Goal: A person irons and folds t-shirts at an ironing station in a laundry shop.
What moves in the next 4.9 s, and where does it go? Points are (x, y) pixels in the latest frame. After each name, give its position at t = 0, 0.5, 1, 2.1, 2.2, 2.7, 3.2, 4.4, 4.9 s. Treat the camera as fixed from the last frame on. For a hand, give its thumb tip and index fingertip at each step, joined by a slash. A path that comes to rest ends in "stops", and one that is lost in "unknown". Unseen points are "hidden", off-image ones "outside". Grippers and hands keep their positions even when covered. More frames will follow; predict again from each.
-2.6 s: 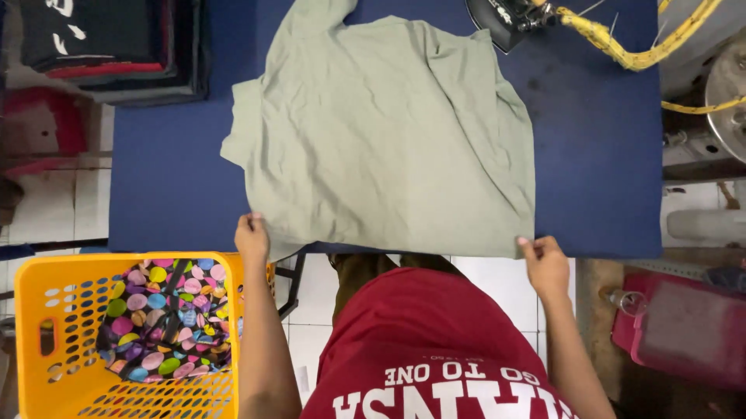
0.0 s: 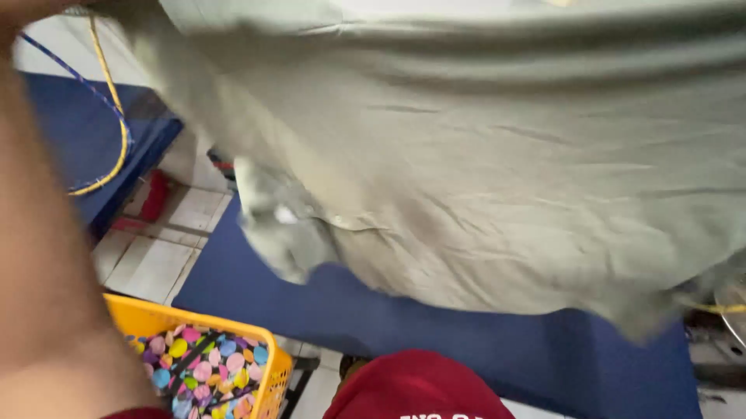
sage green polo shirt: hidden (495, 63) (447, 218) (425, 269) (426, 267) (424, 275) (414, 256) (449, 251) (445, 258)
black steam iron with wooden handle: (554, 194) (554, 194) (554, 194) (554, 194) (554, 194) (554, 194) (559, 190) (575, 174) (575, 174)

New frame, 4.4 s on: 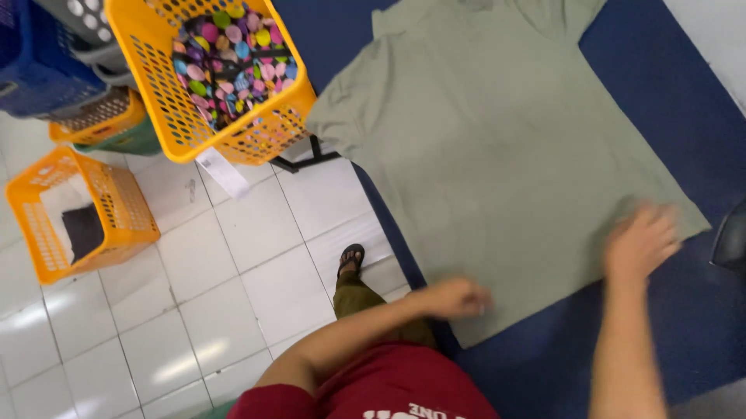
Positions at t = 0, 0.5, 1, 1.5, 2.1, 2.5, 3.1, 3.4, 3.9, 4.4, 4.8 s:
sage green polo shirt: (507, 157) (497, 161) (478, 156) (482, 170) (485, 175) (498, 153) (483, 144) (483, 144) (468, 168) (481, 144) (492, 127)
black steam iron with wooden handle: (732, 236) (732, 236) (732, 236) (732, 236) (732, 236) (732, 236) outside (664, 217) (646, 203) (609, 141) (557, 59)
left hand: (476, 303)/(488, 299) (337, 101)/(329, 98) (305, 133)/(314, 129) (394, 29)/(394, 13) outside outside (653, 231)/(702, 211) (546, 67)/(568, 52) outside outside outside
right hand: (630, 222)/(647, 208) (482, 325)/(492, 338) (475, 331)/(492, 343) (530, 269)/(547, 267) (678, 215)/(674, 216) (699, 203)/(705, 197) outside (698, 201)/(692, 223) (666, 178)/(668, 210) (625, 113)/(630, 142) (562, 22)/(574, 48)

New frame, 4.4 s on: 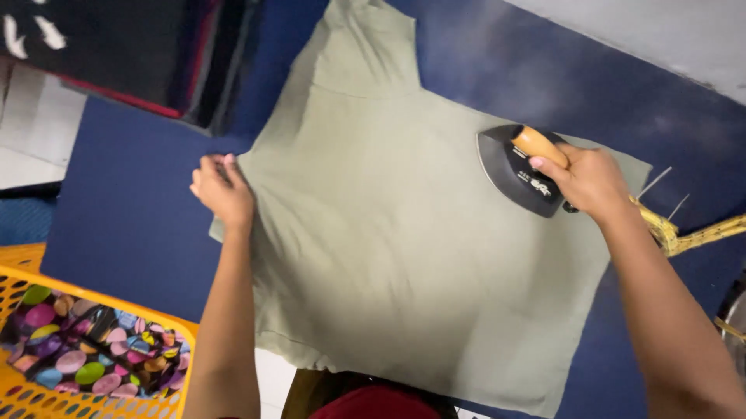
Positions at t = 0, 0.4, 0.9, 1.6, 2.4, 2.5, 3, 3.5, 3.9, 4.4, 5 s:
sage green polo shirt: (414, 233) (420, 236) (407, 231) (420, 250) (359, 257) (356, 239) (403, 254) (423, 291) (419, 294) (436, 286) (444, 291)
black steam iron with wooden handle: (528, 166) (421, 131) (307, 122) (600, 279) (301, 268) (274, 269) (343, 343) outside (495, 387) (516, 341) (640, 322)
left hand: (228, 157)/(227, 163) (229, 153)/(227, 159) (201, 169)/(199, 174) (233, 248)/(210, 224) (208, 292)/(192, 281) (243, 331)/(235, 327) (260, 339)/(263, 338) (240, 344)/(232, 368) (224, 323)/(223, 307) (230, 325)/(225, 326) (258, 354)/(256, 344)
right hand: (535, 158)/(555, 173) (412, 123)/(439, 127) (266, 104)/(303, 118) (630, 259)/(625, 293) (269, 284)/(304, 267) (243, 293)/(279, 275) (321, 377)/(343, 345) outside/(568, 418) (487, 382)/(530, 366) (525, 329)/(533, 334) (587, 385)/(624, 391)

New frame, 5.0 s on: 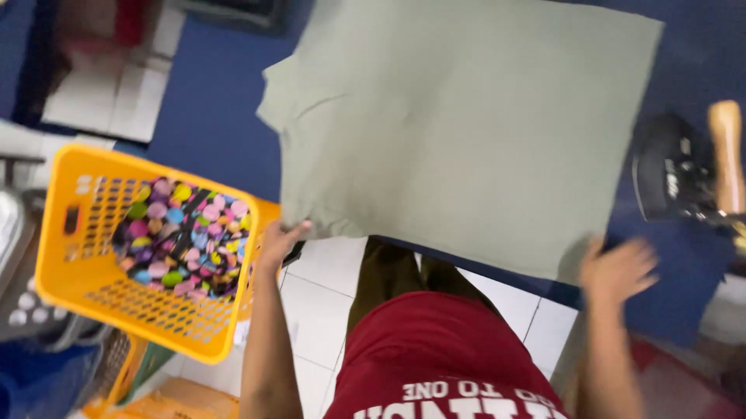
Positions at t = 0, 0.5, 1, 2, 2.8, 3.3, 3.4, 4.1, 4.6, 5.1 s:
sage green polo shirt: (455, 122) (441, 131) (450, 103) (452, 104) (393, 94) (444, 99) (460, 98) (416, 82) (415, 83) (387, 76)
left hand: (301, 221)/(300, 219) (287, 249)/(268, 265) (275, 53)/(286, 60) (275, 142)/(268, 135) (265, 144)/(263, 134) (333, 116)/(324, 84) (338, 119)/(328, 89) (320, 99)/(325, 108) (319, 115)/(313, 90) (292, 145)/(282, 113)
right hand: (611, 232)/(651, 232) (568, 289)/(592, 304) (657, 194)/(660, 187) (593, 222)/(596, 239) (475, 180)/(504, 159) (381, 98)/(387, 87) (411, 79)/(424, 78) (356, 164)/(356, 153) (363, 160)/(371, 157) (344, 163)/(347, 153)

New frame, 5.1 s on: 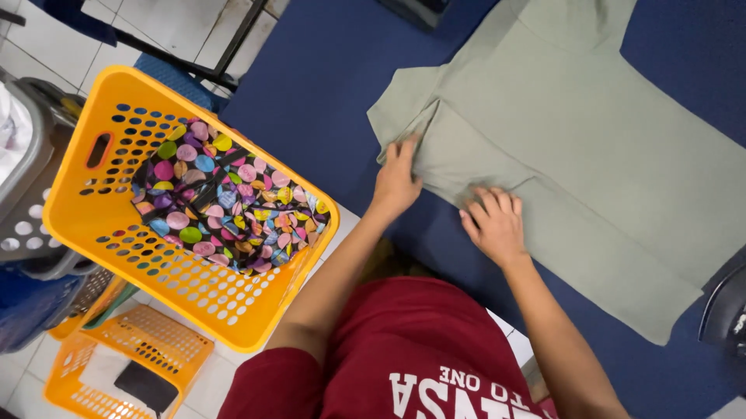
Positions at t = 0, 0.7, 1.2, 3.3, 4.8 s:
sage green polo shirt: (565, 157) (571, 171) (556, 174) (575, 157) (584, 173)
black steam iron with wooden handle: (725, 312) (725, 312) (725, 312) outside outside
left hand: (415, 176)/(418, 140) (391, 167)/(386, 157) (377, 161)/(379, 157) (392, 163)/(381, 153) (486, 91)/(491, 78)
right hand: (462, 212)/(467, 202) (631, 307)/(661, 324) (644, 320)/(656, 333) outside outside

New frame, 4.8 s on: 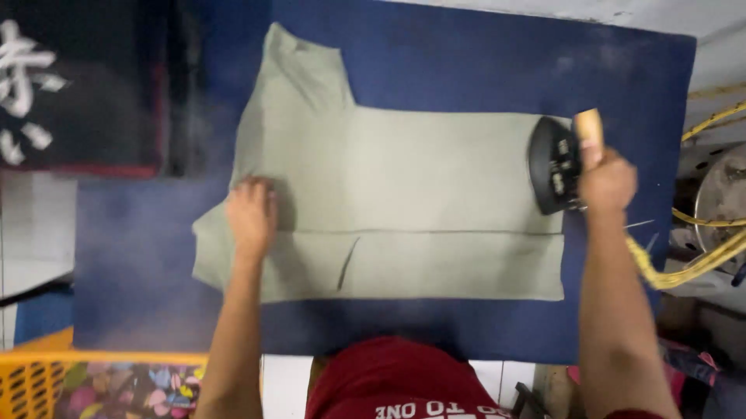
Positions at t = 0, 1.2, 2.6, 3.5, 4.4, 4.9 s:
sage green polo shirt: (396, 204) (404, 241) (385, 237) (390, 242) stops
black steam iron with wooden handle: (563, 163) (607, 137) (607, 137) (607, 137) (607, 137) (613, 131)
left hand: (269, 195)/(266, 183) (231, 241)/(235, 236) (254, 223)/(244, 187) (289, 218)/(272, 185) (485, 241)/(469, 197) (530, 268)/(540, 234)
right hand: (583, 144)/(590, 162) (569, 239)/(557, 228) (320, 207)/(313, 194) (367, 243)/(367, 211) (539, 194)/(552, 170) (635, 122)/(644, 104)

